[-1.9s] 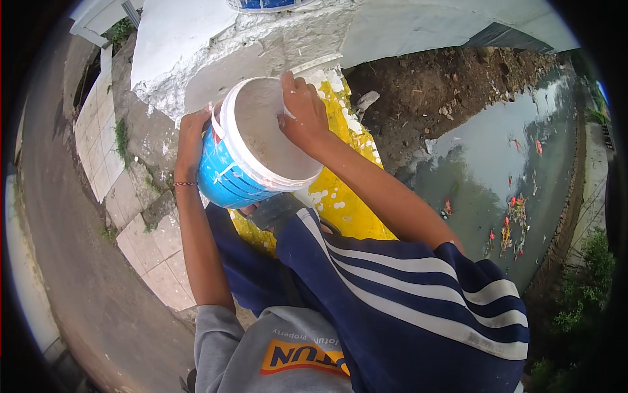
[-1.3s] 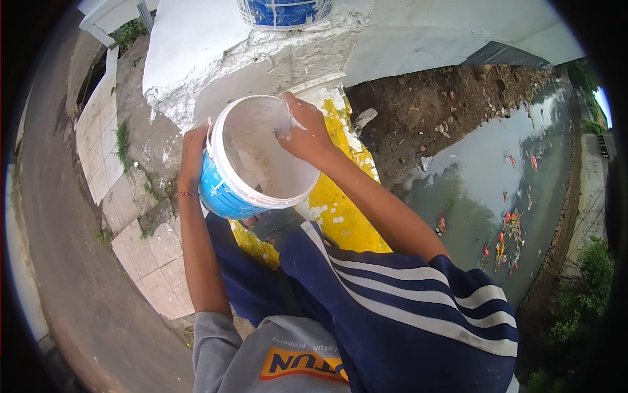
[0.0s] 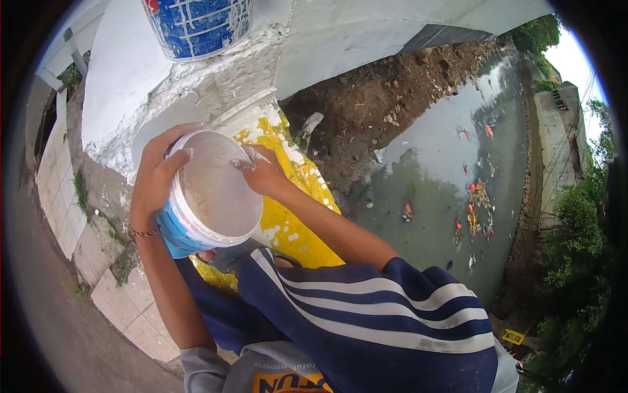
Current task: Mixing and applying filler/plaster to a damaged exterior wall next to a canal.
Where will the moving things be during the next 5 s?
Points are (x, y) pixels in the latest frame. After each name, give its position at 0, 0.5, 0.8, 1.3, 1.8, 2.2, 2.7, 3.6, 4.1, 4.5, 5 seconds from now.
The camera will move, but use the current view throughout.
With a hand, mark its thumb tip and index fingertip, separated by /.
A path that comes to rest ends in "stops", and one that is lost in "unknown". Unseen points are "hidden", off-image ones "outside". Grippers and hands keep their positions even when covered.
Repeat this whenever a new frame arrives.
left hand: (185, 155)/(196, 129) (180, 157)/(195, 134) (179, 159)/(196, 135) (184, 161)/(198, 137) (184, 163)/(197, 139) (186, 163)/(199, 138) (188, 165)/(202, 139) (190, 165)/(203, 139) (193, 166)/(204, 138) (195, 161)/(209, 133) (212, 155)/(220, 131)
right hand: (238, 162)/(240, 148) (243, 166)/(237, 155) (241, 167)/(238, 155) (240, 168)/(241, 157) (244, 171)/(245, 160) (241, 170)/(242, 157) (247, 173)/(246, 159) (248, 172)/(248, 161) (243, 176)/(243, 161) (258, 172)/(245, 158) (266, 170)/(257, 159)

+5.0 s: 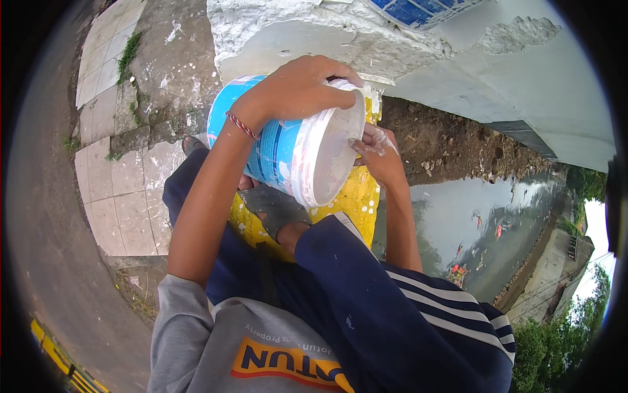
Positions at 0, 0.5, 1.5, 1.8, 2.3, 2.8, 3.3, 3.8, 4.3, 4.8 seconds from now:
right hand: (350, 144)/(346, 129) (348, 138)/(350, 127) (353, 130)/(355, 125) (352, 131)/(355, 124) (350, 131)/(354, 123) (346, 135)/(349, 122) (342, 130)/(350, 118) (339, 133)/(349, 122) (337, 129)/(350, 121) (331, 125)/(340, 119)

